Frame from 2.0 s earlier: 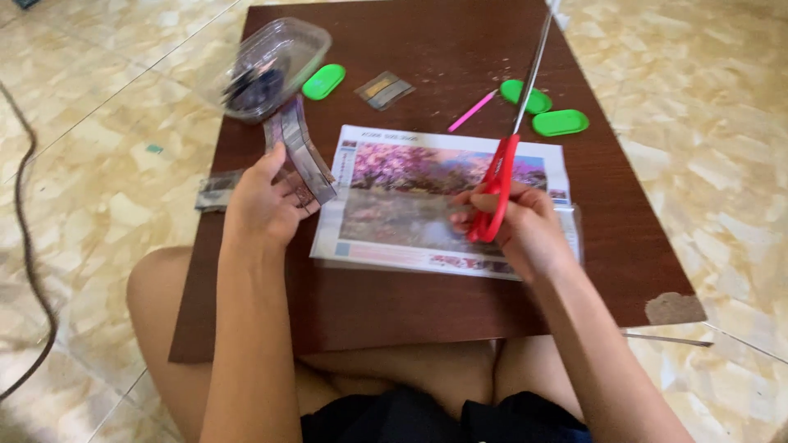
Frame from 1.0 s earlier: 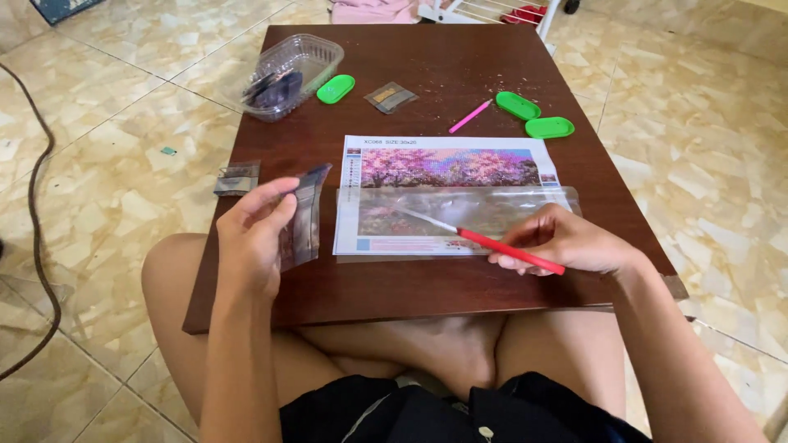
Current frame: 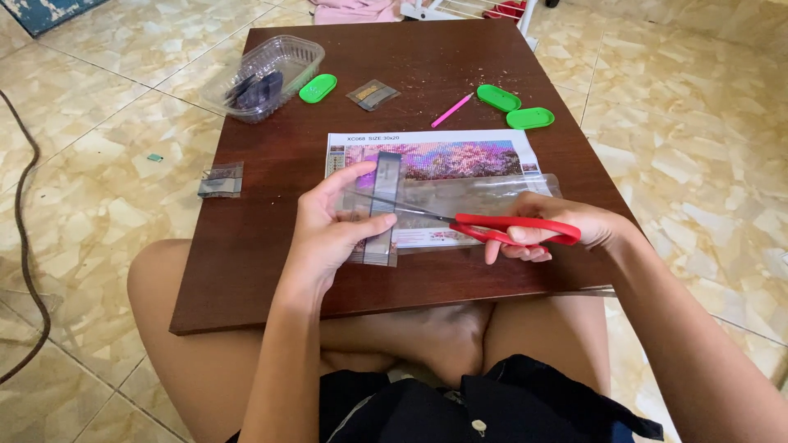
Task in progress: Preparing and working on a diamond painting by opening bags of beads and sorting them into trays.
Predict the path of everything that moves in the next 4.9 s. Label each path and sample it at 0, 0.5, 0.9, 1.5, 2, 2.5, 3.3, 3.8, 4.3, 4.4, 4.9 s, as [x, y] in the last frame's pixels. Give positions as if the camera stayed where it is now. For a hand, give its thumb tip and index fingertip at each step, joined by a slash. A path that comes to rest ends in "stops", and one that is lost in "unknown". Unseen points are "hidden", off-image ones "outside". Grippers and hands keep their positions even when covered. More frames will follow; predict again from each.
small bag of purple beads: [377, 176] [383, 175] [386, 174] [382, 178] [385, 177] [389, 180] [390, 177] [392, 183] [393, 184] [392, 183] [268, 167]
small bag of brown beads: [374, 239] [372, 246] [376, 246] [373, 249] [376, 248] [382, 250] [380, 248] [381, 253] [381, 253] [379, 254] [286, 215]
left hand: [395, 219]/[370, 161] [397, 229]/[377, 163] [400, 228]/[381, 163] [399, 228]/[379, 167] [401, 229]/[383, 168] [403, 231]/[386, 171] [403, 231]/[386, 168] [403, 236]/[389, 172] [404, 236]/[388, 171] [402, 238]/[387, 173] [298, 201]/[268, 172]
right hand: [507, 236]/[492, 265] [519, 232]/[490, 267] [519, 231]/[491, 266] [511, 237]/[488, 265] [515, 238]/[488, 267] [519, 239]/[491, 268] [511, 238]/[493, 270] [508, 245]/[501, 271] [498, 255]/[499, 272] [496, 257]/[494, 275] [506, 252]/[491, 266]

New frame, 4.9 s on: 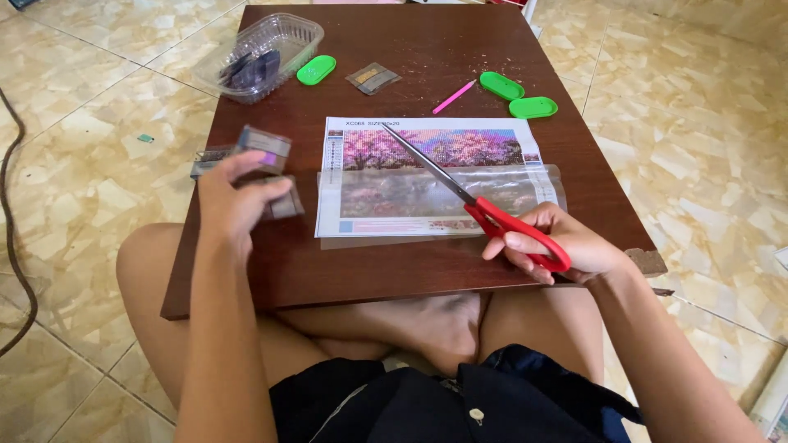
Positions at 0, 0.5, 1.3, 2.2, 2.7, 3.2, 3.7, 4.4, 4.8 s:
red-handled scissors: [478, 207] [475, 193] [451, 103] [419, 137] [435, 141] [434, 126] [395, 170] [386, 200] [384, 200]
small bag of purple beads: [262, 149] [264, 121] [401, 162] [389, 205] [401, 213] [398, 188] [350, 189] [338, 195] [335, 188]
small bag of brown beads: [281, 198] [285, 164] stops
left hand: [293, 185]/[262, 155] [285, 142]/[273, 135] [400, 196]/[399, 182] [368, 169]/[370, 162] [408, 187]/[406, 176] [384, 158]/[390, 176] [336, 144]/[344, 162] [325, 151]/[335, 153] [325, 149]/[337, 151]
right hand: [505, 240]/[489, 255] [496, 226]/[486, 245] [437, 162]/[440, 176] [411, 201]/[417, 204] [420, 212]/[429, 213] [414, 191]/[423, 195] [402, 222]/[414, 242] [412, 255]/[435, 264] [411, 257]/[441, 262]

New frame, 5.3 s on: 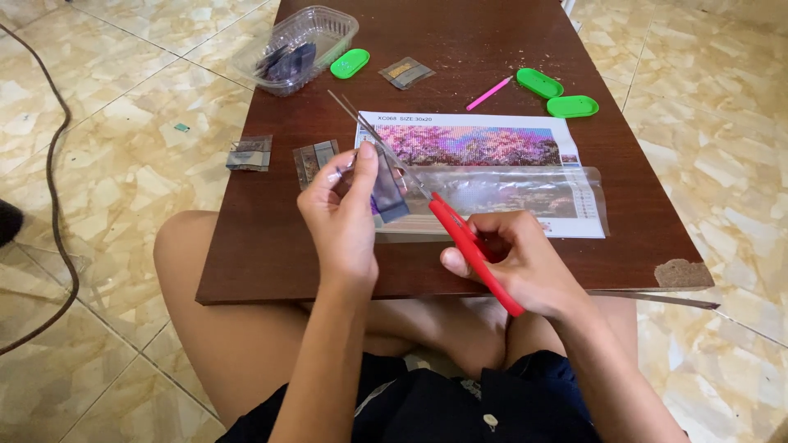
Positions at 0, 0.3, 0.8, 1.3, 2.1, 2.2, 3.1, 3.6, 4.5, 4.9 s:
red-handled scissors: [436, 203] [438, 201] [431, 202] [440, 179] [429, 104] [416, 97] [371, 96] stops
small bag of purple beads: [385, 193] [396, 191] [390, 199] [372, 191] [316, 179] [323, 178] [374, 155] [421, 153] [388, 170] [393, 168]
green oval tray: [573, 106] [573, 106] [573, 106] [573, 106] [573, 106] [573, 106] [573, 106] [584, 90] [486, 113] [444, 118]
left hand: [370, 146]/[378, 152] [372, 151]/[379, 158] [372, 159]/[377, 174] [345, 150]/[353, 159] [286, 141]/[298, 151] [294, 138]/[302, 148] [359, 116]/[364, 128] [411, 114]/[417, 132] [380, 138]/[377, 148] [393, 135]/[387, 139]
right hand: [441, 257]/[468, 268] [444, 251]/[474, 265] [432, 255]/[467, 261] [444, 220]/[472, 240] [465, 130]/[468, 116] [454, 118]/[454, 100] [515, 101]/[514, 94] [583, 102]/[597, 118] [503, 134]/[503, 138] [459, 136]/[460, 140]

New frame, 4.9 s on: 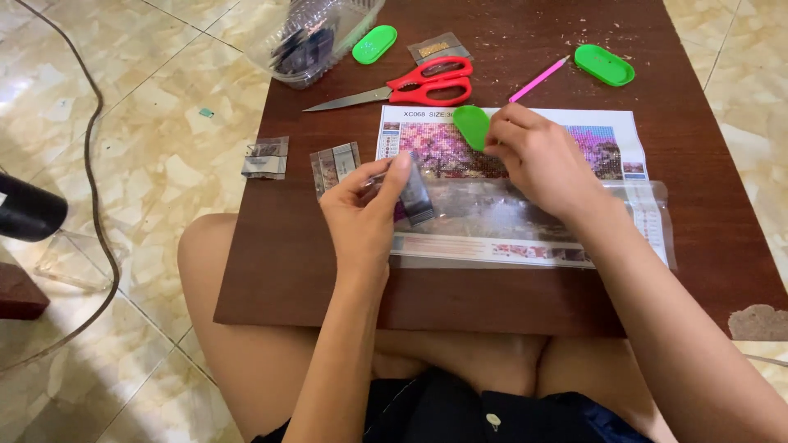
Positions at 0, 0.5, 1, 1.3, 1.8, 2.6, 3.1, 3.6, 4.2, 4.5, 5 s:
small bag of purple beads: [411, 193] [475, 144] [508, 124] [507, 108] [494, 104] [492, 104] [497, 97] [499, 105] stops
left hand: [411, 157]/[405, 158] [473, 108]/[471, 99] [485, 100]/[508, 63] [472, 113]/[482, 111] [473, 106]/[475, 106] [472, 116]/[472, 107] [476, 116]/[479, 104] stops
right hand: [493, 143]/[494, 149] [502, 111]/[461, 163] [519, 128]/[507, 120] [506, 113]/[530, 79] [492, 123]/[511, 86] [487, 122]/[514, 88] [490, 121]/[521, 92] [485, 125]/[521, 89] [488, 123]/[525, 92] [489, 120]/[523, 87] [488, 122]/[519, 88]

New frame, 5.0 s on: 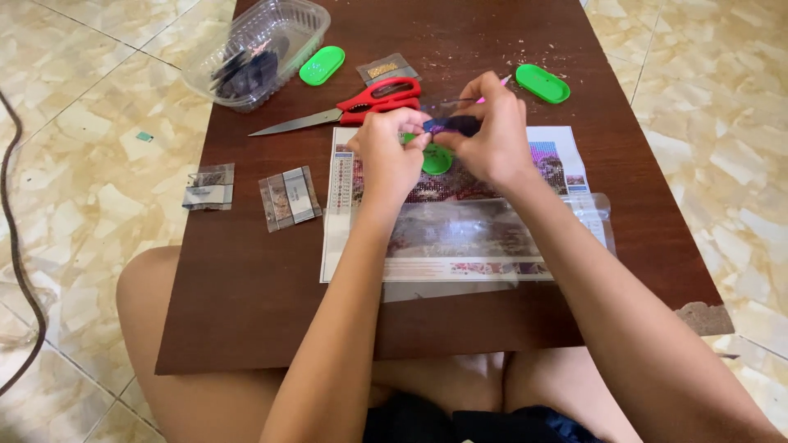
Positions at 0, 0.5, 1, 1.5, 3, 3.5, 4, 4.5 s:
small bag of purple beads: [449, 121] [456, 122] [464, 114] [460, 116] [414, 178] [301, 91] [206, 36] [198, 23]
left hand: [426, 138]/[432, 124] [433, 136]/[438, 123] [441, 133]/[441, 118] [424, 135]/[436, 129] [409, 175]/[418, 164] [279, 99]/[284, 99] [192, 48]/[199, 43] [172, 44]/[194, 38]
right hand: [439, 139]/[466, 106] [439, 139]/[472, 107] [443, 134]/[484, 103] [444, 135]/[478, 99] [427, 170]/[413, 174] [475, 153]/[463, 168] [477, 163]/[469, 161] [477, 157]/[469, 156]

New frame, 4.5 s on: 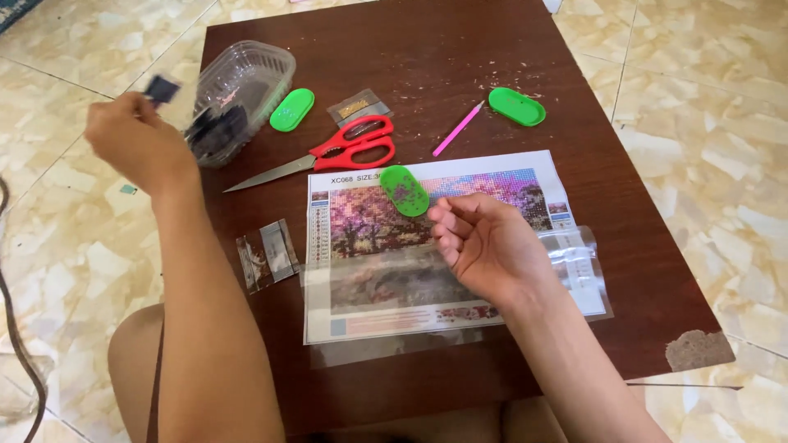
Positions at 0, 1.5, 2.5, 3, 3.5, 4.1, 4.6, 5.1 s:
small bag of purple beads: [160, 91] [179, 141] stops
pink applicator pen: [458, 128] [458, 128] [454, 157] [452, 181] [435, 222] [441, 237] [434, 237] [415, 249]
left hand: [137, 114]/[158, 106] [359, 235]/[351, 213] [355, 237]/[340, 220] [355, 236]/[343, 221] [422, 260]/[408, 244] [425, 257]/[421, 255] [425, 252]/[413, 256] [398, 247]/[395, 242]
right hand: [451, 205]/[443, 204] [496, 218]/[491, 213] [453, 153]/[453, 160] [474, 151]/[474, 149] [477, 205]/[456, 192] [467, 224]/[455, 214] [462, 229]/[449, 214] [447, 236]/[426, 236]

